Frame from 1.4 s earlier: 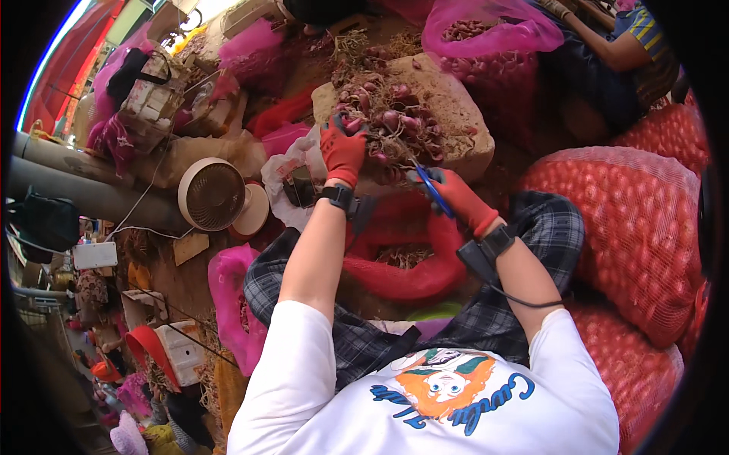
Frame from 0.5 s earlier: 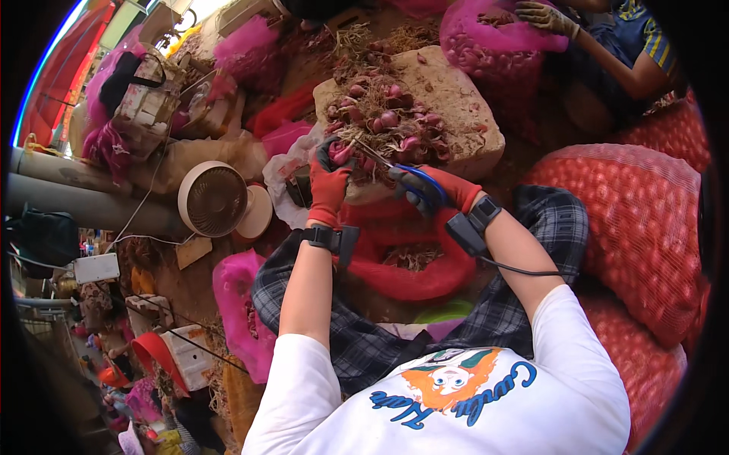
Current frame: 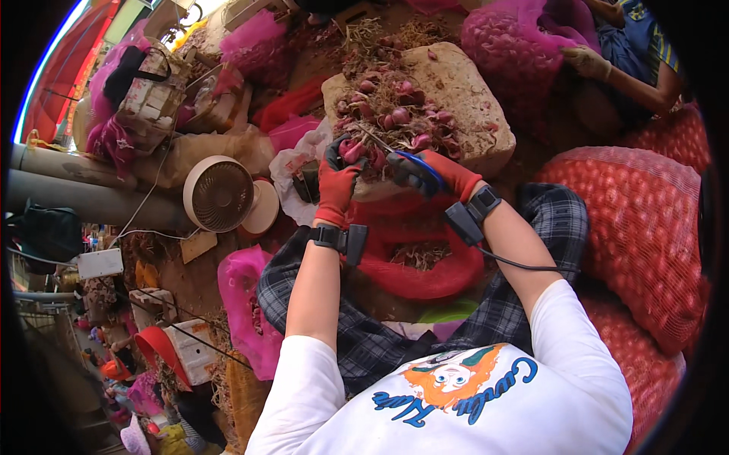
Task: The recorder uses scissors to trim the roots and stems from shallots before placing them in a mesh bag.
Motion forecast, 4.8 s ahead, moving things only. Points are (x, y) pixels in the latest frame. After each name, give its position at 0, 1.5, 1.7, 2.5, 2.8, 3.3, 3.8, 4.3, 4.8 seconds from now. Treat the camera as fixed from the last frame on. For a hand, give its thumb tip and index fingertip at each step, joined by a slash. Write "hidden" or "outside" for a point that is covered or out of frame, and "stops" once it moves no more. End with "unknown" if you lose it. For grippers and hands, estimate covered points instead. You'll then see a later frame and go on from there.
blue-handled scissors: (396, 152) (422, 210) (438, 214) (438, 222) (438, 219) (432, 251) (427, 256) (433, 243) (432, 235)
cluster of purple shallots: (352, 150) (406, 237) (417, 250) (418, 253) (419, 252) (395, 232) (405, 240) (401, 239) (410, 243)
left hand: (361, 162)/(347, 140) (414, 242)/(409, 215) (419, 258)/(417, 236) (413, 241)/(425, 240) (415, 243)/(428, 239) (381, 227)/(389, 227) (409, 244)/(412, 231) (384, 230)/(391, 226) (412, 242)/(411, 225)
right hand: (398, 162)/(395, 176) (414, 226)/(411, 220) (429, 229)/(424, 228) (428, 237)/(424, 234) (435, 238)/(429, 241) (426, 279)/(444, 247) (426, 266)/(443, 249) (428, 255)/(433, 254) (428, 250)/(428, 248)

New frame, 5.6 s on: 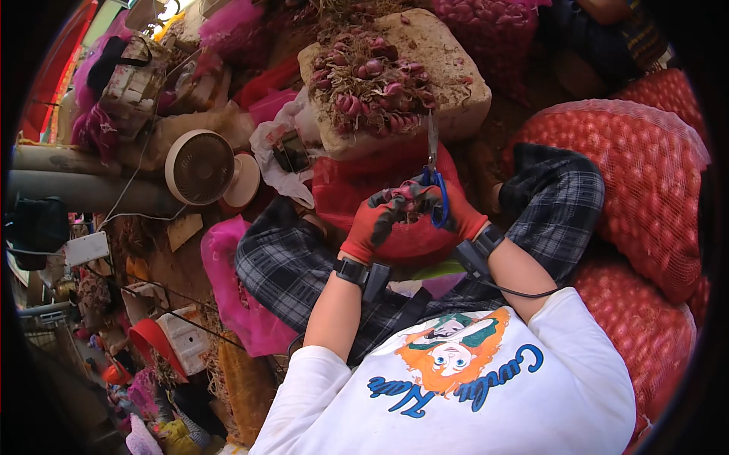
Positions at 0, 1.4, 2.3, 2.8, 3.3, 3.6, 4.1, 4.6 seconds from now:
blue-handled scissors: (433, 168) (438, 167) (411, 188) (441, 153) (487, 205) (485, 193) (429, 147) (411, 169)
cluster of purple shallots: (404, 197) (411, 192) (399, 204) (381, 189) (375, 180) (374, 177) (396, 178) (394, 193)
left hand: (399, 207)/(404, 194) (397, 193)/(408, 200) (399, 208)/(395, 207) (363, 184)/(376, 187) (357, 178)/(368, 178) (353, 177)/(364, 174) (394, 187)/(396, 180) (390, 191)/(400, 187)
right hand: (417, 189)/(410, 185) (428, 181)/(417, 182) (409, 201)/(411, 192) (445, 169)/(450, 151) (487, 205)/(494, 195) (487, 195)/(494, 189) (418, 175)/(421, 156) (408, 188)/(413, 177)

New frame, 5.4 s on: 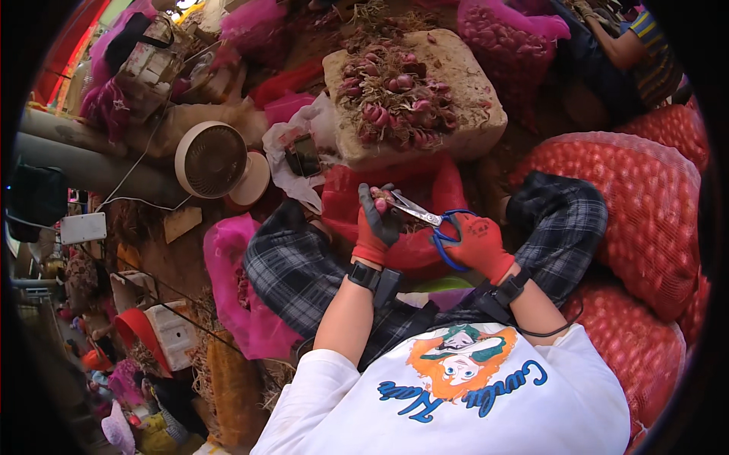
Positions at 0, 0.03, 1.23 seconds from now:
left hand: (375, 198)/(375, 186) (382, 201)/(376, 186) (381, 191)/(392, 191)

